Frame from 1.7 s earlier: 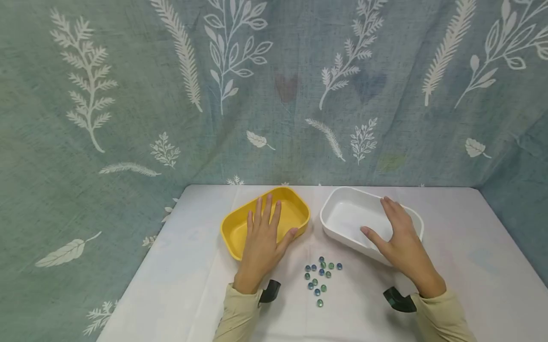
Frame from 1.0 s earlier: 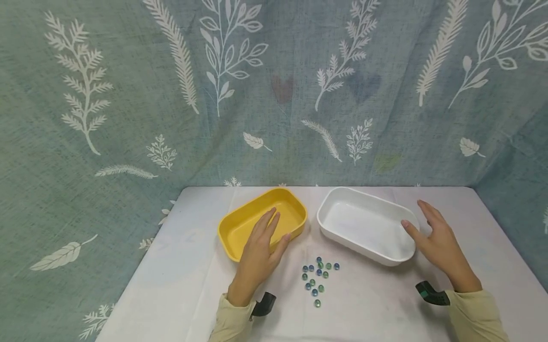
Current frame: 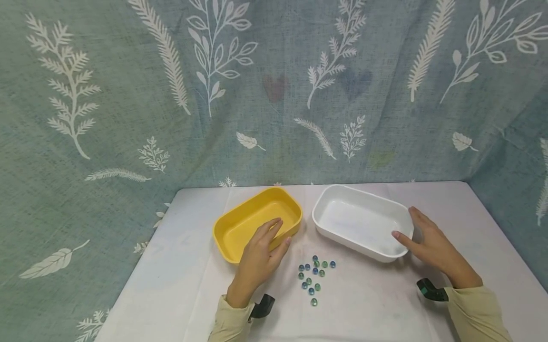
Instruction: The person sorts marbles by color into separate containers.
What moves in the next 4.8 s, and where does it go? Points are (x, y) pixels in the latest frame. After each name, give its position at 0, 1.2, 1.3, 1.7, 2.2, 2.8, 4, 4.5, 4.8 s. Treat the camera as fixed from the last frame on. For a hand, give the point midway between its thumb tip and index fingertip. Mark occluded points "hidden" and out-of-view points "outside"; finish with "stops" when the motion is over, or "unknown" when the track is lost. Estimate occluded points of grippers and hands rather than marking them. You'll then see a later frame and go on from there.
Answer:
green glass marble: (301, 276) (301, 276) (301, 276) (301, 276) (301, 276) (302, 273) (313, 248) (319, 241) (326, 234)
left hand: (277, 231) (279, 232) (279, 234) (287, 260) (291, 274) (292, 274) (302, 249) (310, 241) (316, 235)

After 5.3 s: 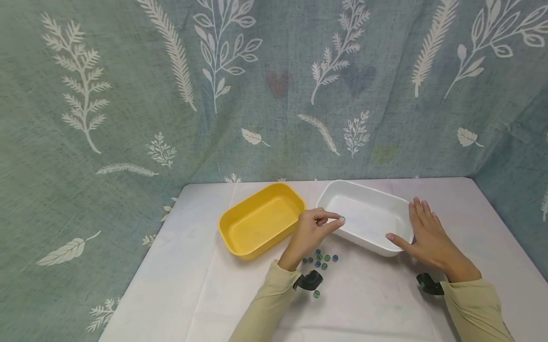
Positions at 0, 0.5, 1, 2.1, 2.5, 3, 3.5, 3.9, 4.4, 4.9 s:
green glass marble: (342, 219) (351, 214) (357, 213) (359, 220) (358, 224) (355, 226) stops
left hand: (332, 221) (340, 213) (346, 213) (348, 219) (346, 223) (344, 223) (333, 211) (313, 228) (299, 248) (300, 265)

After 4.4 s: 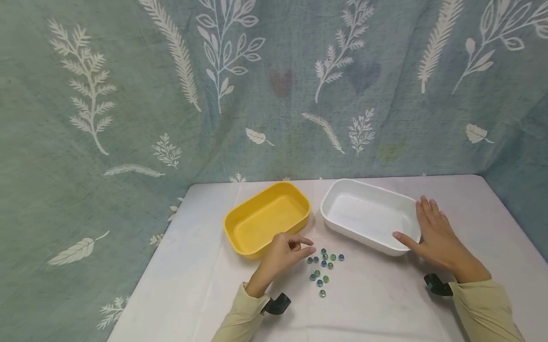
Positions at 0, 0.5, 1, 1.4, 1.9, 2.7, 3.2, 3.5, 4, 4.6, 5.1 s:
green glass marble: (317, 273) (317, 273) (317, 273) (317, 273) (317, 267) (325, 237) (336, 220) (342, 213) (352, 208) (361, 207) (364, 212)
left hand: (304, 247) (305, 264) (308, 272) (308, 273) (307, 267) (316, 236) (325, 219) (331, 213) (341, 206) (350, 204) (352, 210)

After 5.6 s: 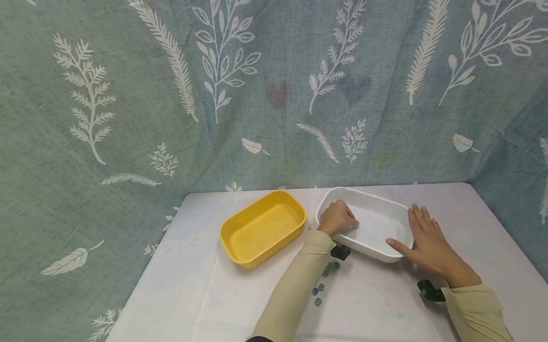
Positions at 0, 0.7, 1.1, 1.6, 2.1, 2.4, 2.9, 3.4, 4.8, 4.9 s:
green glass marble: (357, 223) (354, 203) stops
green glass marble: (318, 302) (318, 302) (318, 302) (318, 302) (318, 302) (320, 301) (319, 301) (319, 295) (330, 236) (332, 233)
left hand: (344, 221) (334, 213) (314, 229) (307, 270) (309, 296) (310, 301) (310, 301) (309, 296) (321, 236) (322, 232)

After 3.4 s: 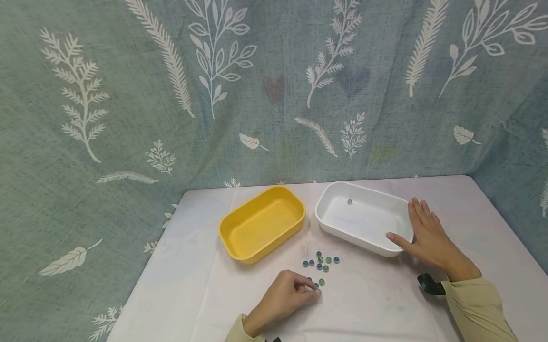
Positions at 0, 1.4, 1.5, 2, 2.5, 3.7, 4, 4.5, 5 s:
green glass marble: (319, 292) (329, 233) (331, 230) (342, 215) (348, 211) (352, 213) (345, 206) stops
left hand: (309, 292) (319, 232) (321, 229) (330, 215) (336, 210) (339, 207) (331, 208) (314, 226) (309, 255)

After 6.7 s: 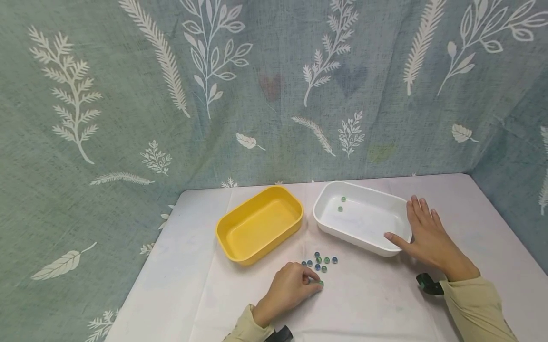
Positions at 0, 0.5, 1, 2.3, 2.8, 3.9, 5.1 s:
green glass marble: (321, 283) (324, 279) (325, 250) (344, 209) (347, 212) (347, 208) (350, 204)
left hand: (311, 284) (314, 279) (315, 251) (333, 209) (336, 210) (334, 205) (312, 248)

